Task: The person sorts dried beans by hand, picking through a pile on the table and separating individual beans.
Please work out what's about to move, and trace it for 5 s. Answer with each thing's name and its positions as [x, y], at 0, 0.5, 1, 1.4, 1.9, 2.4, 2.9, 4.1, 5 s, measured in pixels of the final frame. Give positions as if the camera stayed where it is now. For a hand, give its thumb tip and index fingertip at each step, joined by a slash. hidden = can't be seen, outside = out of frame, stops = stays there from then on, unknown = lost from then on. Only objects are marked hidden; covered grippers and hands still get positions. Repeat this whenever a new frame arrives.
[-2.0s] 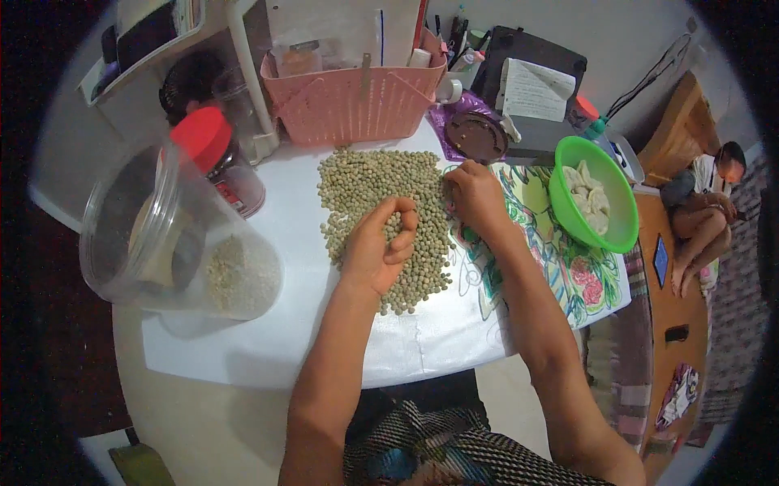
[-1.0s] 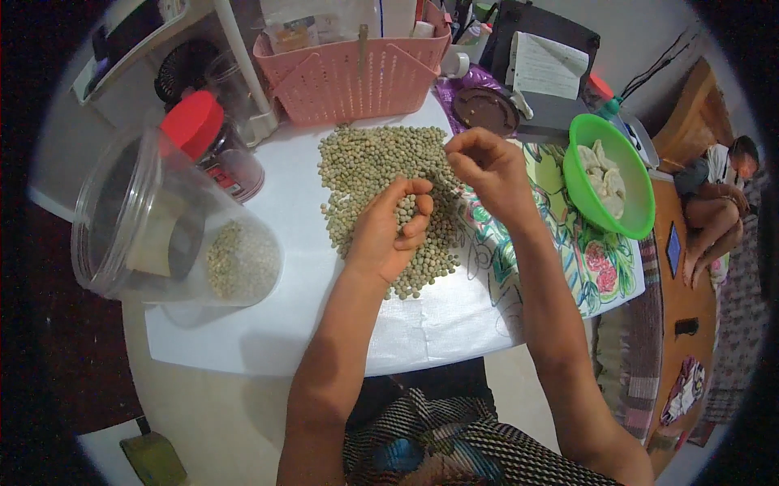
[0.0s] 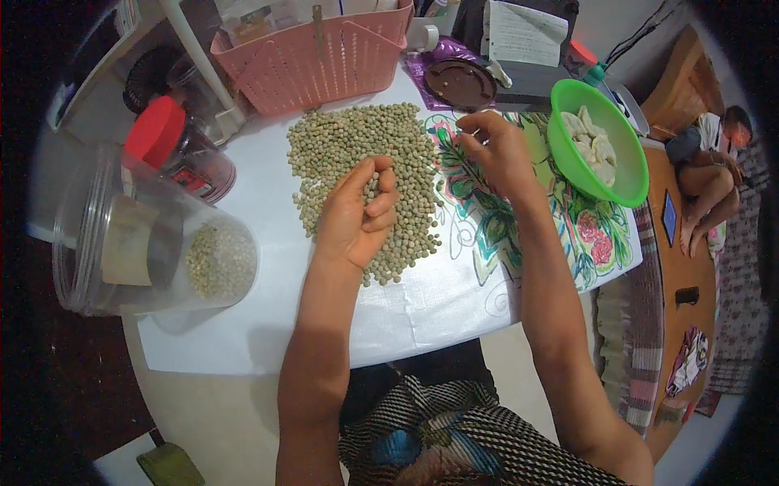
left hand: [369, 161]/[384, 161] [369, 160]/[385, 162] [368, 162]/[383, 161] [367, 161]/[382, 160] [365, 161]/[380, 160] [364, 160]/[380, 161] [363, 160]/[378, 161] [356, 157]/[377, 151] [369, 202]/[388, 219]
right hand: [465, 135]/[466, 126] [457, 135]/[450, 125] [465, 148]/[454, 137] [478, 133]/[468, 124] [480, 127]/[474, 118] [492, 117]/[483, 113] [495, 119]/[486, 113] [386, 186]/[364, 173] [86, 264]/[83, 256]

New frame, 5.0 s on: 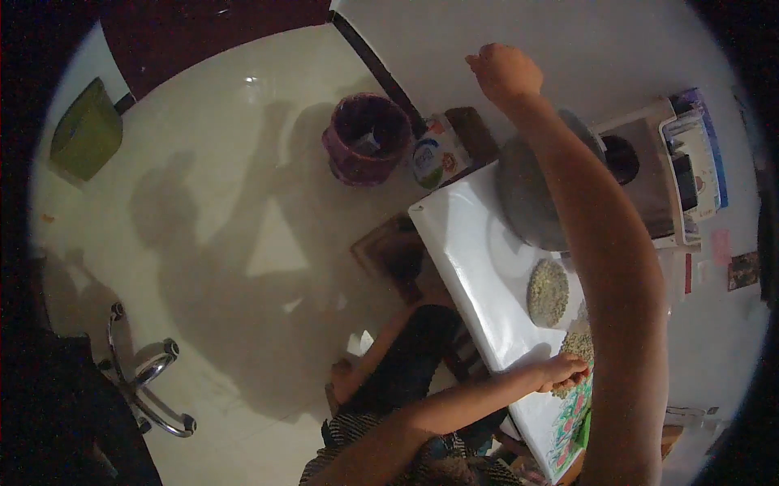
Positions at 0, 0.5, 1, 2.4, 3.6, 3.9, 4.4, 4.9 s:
handful of dried green beans: hidden hidden [553, 357] [585, 348] [582, 363] [580, 367] [580, 357] [581, 358]
left hand: [589, 364]/[585, 375] [583, 351]/[582, 364] [567, 352]/[568, 354] [594, 340]/[595, 347] [592, 354]/[591, 362] [593, 354]/[589, 368] [591, 350]/[590, 355] [591, 352]/[591, 357]
right hand: [480, 61]/[485, 55] [478, 193]/[495, 182] [592, 388]/[600, 381] [577, 363]/[577, 362] [580, 368]/[582, 367] [602, 367]/[601, 363] [579, 371]/[580, 368] [575, 370]/[576, 365]

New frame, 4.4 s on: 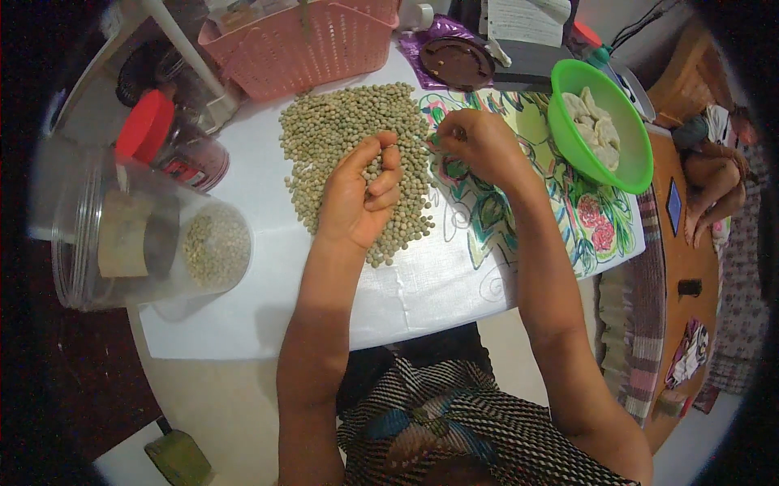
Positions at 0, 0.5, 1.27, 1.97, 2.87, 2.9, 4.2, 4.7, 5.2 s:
handful of dried green beans: [374, 168] [376, 167] [384, 167] [379, 167] [390, 173] [391, 174] [380, 170] [386, 169] [379, 166]
left hand: [373, 139]/[390, 137] [375, 140]/[392, 139] [383, 139]/[403, 141] [378, 139]/[395, 142] [388, 141]/[407, 144] [389, 142]/[408, 145] [383, 142]/[397, 139] [382, 140]/[407, 143] [378, 137]/[396, 137]
right hand: [449, 142]/[448, 135] [440, 151]/[435, 142] [447, 120]/[446, 114] [438, 161]/[434, 155] [433, 133]/[440, 133] [427, 137]/[433, 138] [436, 134]/[437, 127] [434, 123]/[433, 122] [440, 183]/[440, 171]

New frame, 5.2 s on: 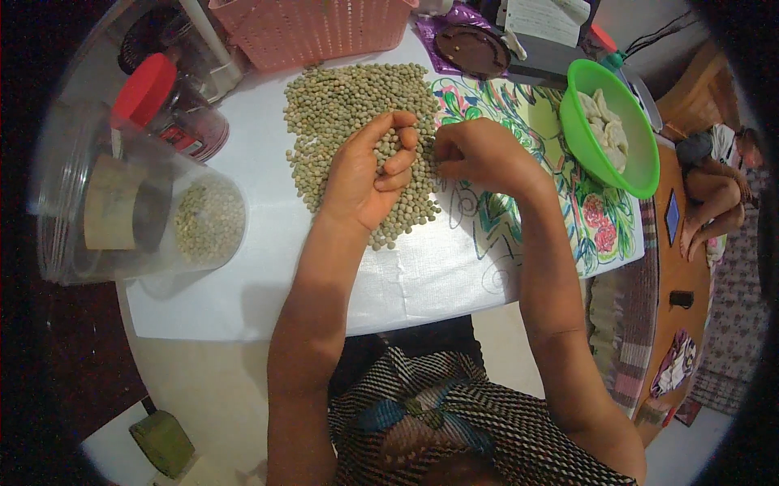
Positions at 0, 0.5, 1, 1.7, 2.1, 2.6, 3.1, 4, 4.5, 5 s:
handful of dried green beans: [387, 146] [389, 147] [400, 158] [392, 145] [398, 140] [406, 133] [414, 128] stops
left hand: [389, 115]/[407, 117] [391, 116]/[407, 118] [401, 120]/[425, 131] [387, 112]/[411, 120] [415, 116]/[429, 119] [417, 106]/[432, 115] [411, 109]/[419, 105] stops
right hand: [447, 169]/[448, 156] [462, 158]/[461, 149] [446, 104]/[443, 106] [447, 130]/[447, 127] [457, 101]/[455, 98] [462, 96]/[459, 95] [460, 117]/[457, 109] stops

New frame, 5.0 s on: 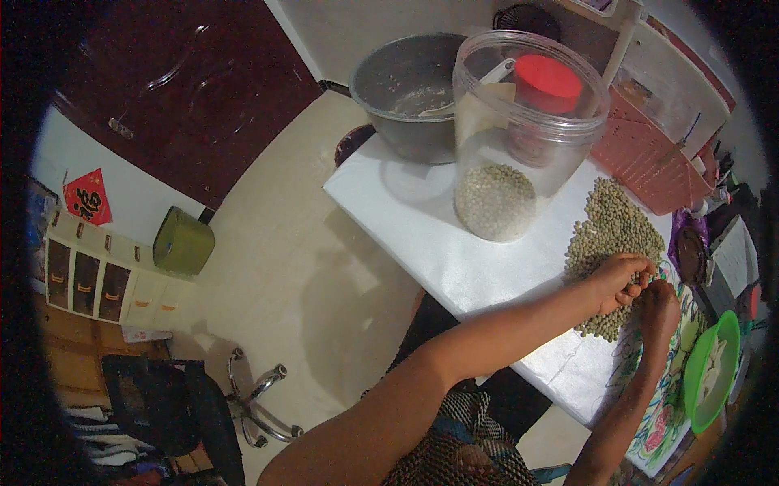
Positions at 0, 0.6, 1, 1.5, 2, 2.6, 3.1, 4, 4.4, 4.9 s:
right hand: [652, 291]/[653, 289] [660, 283]/[661, 284] [653, 289]/[658, 286] [645, 293]/[648, 287] [642, 291]/[645, 285] [659, 279]/[660, 271] [666, 294]/[667, 287] [652, 289]/[656, 279] stops

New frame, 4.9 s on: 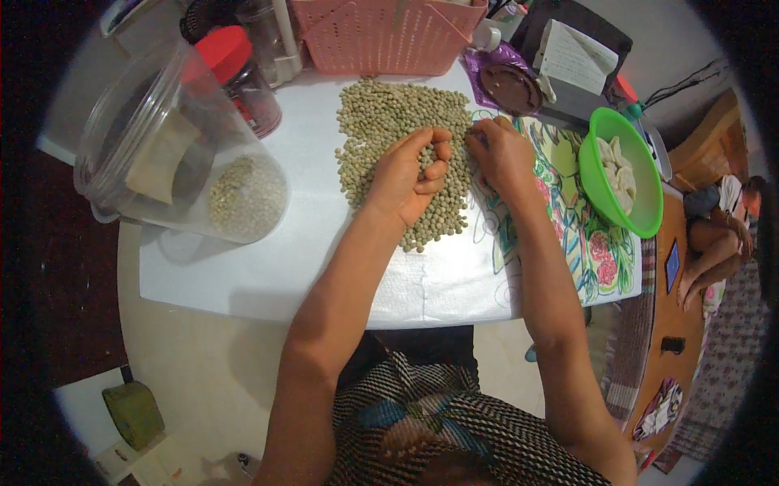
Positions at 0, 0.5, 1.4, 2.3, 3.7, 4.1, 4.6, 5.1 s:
handful of dried green beans: [426, 157] [424, 155] [444, 162] [416, 156] [436, 168] [424, 159] [425, 159] [434, 163]
left hand: [429, 129]/[443, 136] [426, 129]/[441, 134] [442, 135]/[455, 141] [422, 128]/[436, 129] [439, 133]/[456, 146] [430, 130]/[443, 138] [432, 136]/[443, 133] [439, 136]/[453, 143]
right hand: [474, 139]/[477, 133] [481, 143]/[483, 139] [489, 139]/[490, 136] [497, 154]/[498, 148] [473, 134]/[473, 131] [481, 144]/[481, 140] [472, 158]/[471, 152] [477, 137]/[476, 135]

